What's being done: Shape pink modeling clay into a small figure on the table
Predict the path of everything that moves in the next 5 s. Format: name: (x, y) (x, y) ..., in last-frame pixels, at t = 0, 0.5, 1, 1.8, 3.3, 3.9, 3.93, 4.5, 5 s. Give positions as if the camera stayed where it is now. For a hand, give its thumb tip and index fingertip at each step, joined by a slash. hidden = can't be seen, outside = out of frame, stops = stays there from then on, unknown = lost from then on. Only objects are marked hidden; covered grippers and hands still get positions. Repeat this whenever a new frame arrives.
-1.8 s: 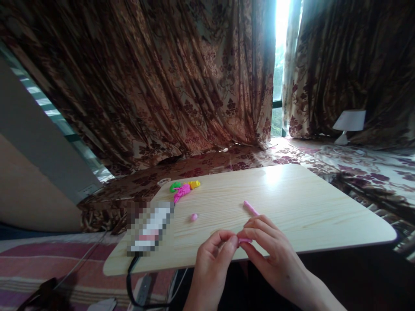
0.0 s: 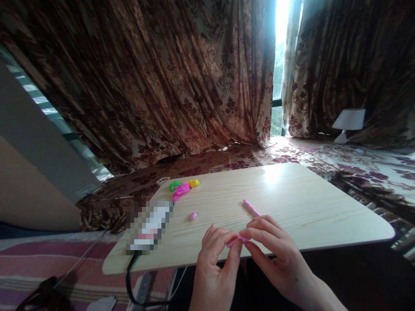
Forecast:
left hand: (240, 244)/(243, 241) (239, 246)/(242, 239) (241, 249)/(244, 241) (238, 249)/(239, 232) (240, 249)/(242, 247) (241, 251)/(243, 238) (242, 251)/(245, 239) (243, 249)/(245, 245) (244, 249)/(247, 243)
right hand: (251, 244)/(240, 237) (249, 244)/(242, 241) (250, 244)/(242, 244) (253, 244)/(246, 242) (251, 247)/(244, 246) stops

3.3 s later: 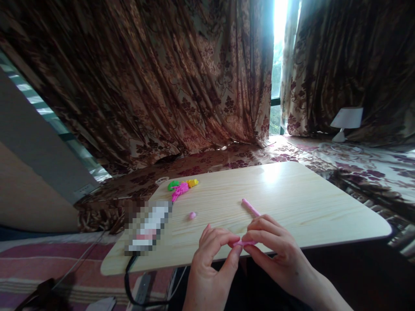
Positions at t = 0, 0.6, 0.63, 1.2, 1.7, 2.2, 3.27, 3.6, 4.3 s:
left hand: (239, 248)/(241, 246) (240, 250)/(242, 237) (240, 250)/(243, 238) (241, 248)/(244, 244) (243, 248)/(245, 242) (241, 248)/(246, 250) (238, 238)/(244, 259) (243, 240)/(248, 259) (239, 239)/(242, 263)
right hand: (249, 246)/(242, 245) (252, 243)/(247, 245) (252, 243)/(247, 246) (254, 242)/(245, 242) (254, 245)/(244, 244) (252, 246)/(245, 247) (253, 244)/(241, 234) (248, 246)/(241, 242) (248, 247)/(247, 258)

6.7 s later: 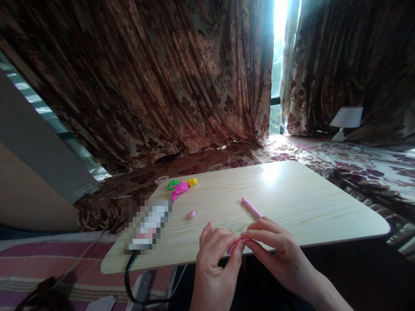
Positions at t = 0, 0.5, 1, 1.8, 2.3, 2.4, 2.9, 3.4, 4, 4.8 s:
thin pink clay strip: (237, 244) (240, 242) (242, 237) (244, 241) (244, 241) (244, 242) (242, 239) stops
left hand: (242, 244)/(247, 247) (241, 243)/(247, 240) (238, 246)/(243, 237) (241, 247)/(245, 244) (242, 249)/(244, 242) (241, 248)/(244, 246) (240, 244)/(242, 242) (240, 245)/(243, 236) (241, 245)/(246, 243) (239, 246)/(244, 239)
right hand: (250, 242)/(240, 240) (250, 241)/(242, 240) (255, 238)/(247, 239) (252, 245)/(247, 244) (252, 241)/(247, 245) (252, 242)/(247, 246) (253, 243)/(244, 233) (255, 239)/(245, 235) (253, 242)/(246, 238) (254, 242)/(248, 239)

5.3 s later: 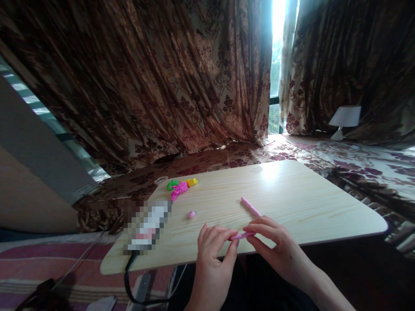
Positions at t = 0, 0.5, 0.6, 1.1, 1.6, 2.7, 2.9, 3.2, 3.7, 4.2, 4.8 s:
left hand: (236, 241)/(241, 236) (235, 241)/(241, 241) (235, 240)/(240, 241) (205, 231)/(210, 224) (209, 231)/(215, 224) (214, 234)/(220, 224) (208, 233)/(212, 223) (215, 234)/(220, 224) (216, 234)/(221, 225) (228, 231)/(232, 221) (239, 233)/(244, 226)
right hand: (250, 238)/(244, 235) (250, 239)/(244, 240) (254, 236)/(244, 234) (222, 270)/(220, 234) (222, 278)/(220, 237) (224, 248)/(221, 225) (221, 233)/(223, 212) (221, 251)/(219, 225) (220, 258)/(216, 229) (243, 199)/(234, 196) (263, 235)/(250, 217)

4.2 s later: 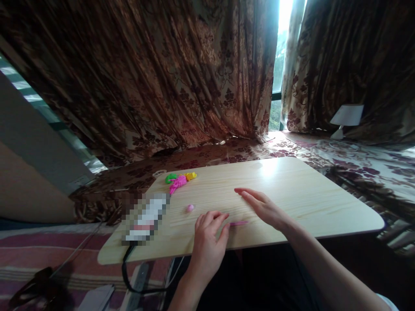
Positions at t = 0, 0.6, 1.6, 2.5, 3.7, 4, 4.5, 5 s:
thin pink clay strip: (238, 224) (241, 233) (237, 245) (240, 239) (245, 248) (246, 245) (240, 228) (241, 227)
left hand: (227, 224)/(231, 215) (240, 227)/(245, 220) (239, 231)/(248, 226) (237, 233)/(245, 228) (242, 233)/(258, 243) (247, 236)/(253, 233) (239, 229)/(239, 223) (241, 229)/(238, 224)
right hand: (243, 193)/(234, 191) (265, 230)/(252, 212) (255, 236)/(235, 227) (250, 232)/(235, 226) (252, 228)/(241, 230) (251, 223)/(240, 212) (248, 234)/(244, 230) (251, 231)/(245, 222)

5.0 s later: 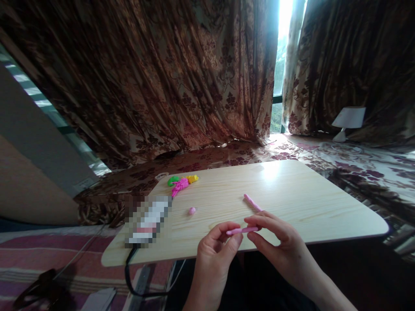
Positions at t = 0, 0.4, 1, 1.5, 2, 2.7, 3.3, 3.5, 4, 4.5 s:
thin pink clay strip: (242, 230) (242, 232) (218, 212) (222, 214) (222, 216) (225, 217) (225, 216) (225, 216) (227, 220) (232, 220)
thick pink clay roll: (253, 204) (253, 204) (244, 199) (224, 222) (226, 223) (226, 224) (227, 224) (226, 223) (229, 231) (227, 223)
left hand: (242, 232)/(239, 227) (242, 234)/(239, 228) (217, 214)/(216, 211) (222, 217)/(224, 210) (221, 220)/(226, 214) (223, 220)/(226, 206) (227, 221)/(229, 210) (227, 219)/(229, 210) (228, 222)/(226, 211) (230, 224)/(230, 214)
right hand: (252, 234)/(246, 225) (254, 234)/(247, 220) (243, 198)/(246, 205) (229, 224)/(222, 220) (230, 228)/(223, 222) (229, 228)/(221, 222) (229, 226)/(223, 219) (228, 228)/(222, 219) (231, 228)/(228, 217) (236, 225)/(231, 217)

